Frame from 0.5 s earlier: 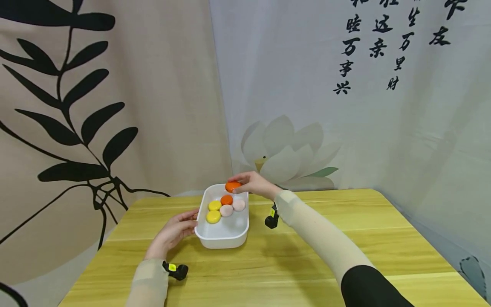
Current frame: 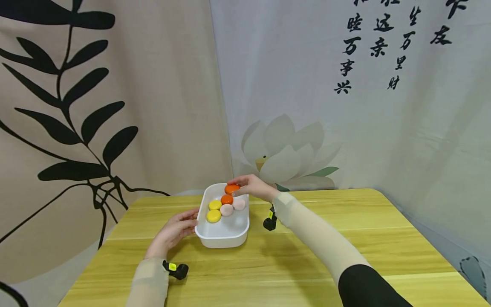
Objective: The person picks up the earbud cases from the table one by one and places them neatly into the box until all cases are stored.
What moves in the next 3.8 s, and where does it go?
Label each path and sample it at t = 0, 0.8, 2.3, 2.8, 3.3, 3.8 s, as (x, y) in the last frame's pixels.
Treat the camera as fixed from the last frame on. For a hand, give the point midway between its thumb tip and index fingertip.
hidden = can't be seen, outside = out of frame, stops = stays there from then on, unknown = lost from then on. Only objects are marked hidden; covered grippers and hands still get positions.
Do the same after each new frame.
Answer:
orange earbud case: (232, 188) (227, 191) (227, 196) (227, 196) (227, 199) (226, 201)
right hand: (226, 189) (220, 190) (219, 196) (220, 196) (219, 199) (219, 203)

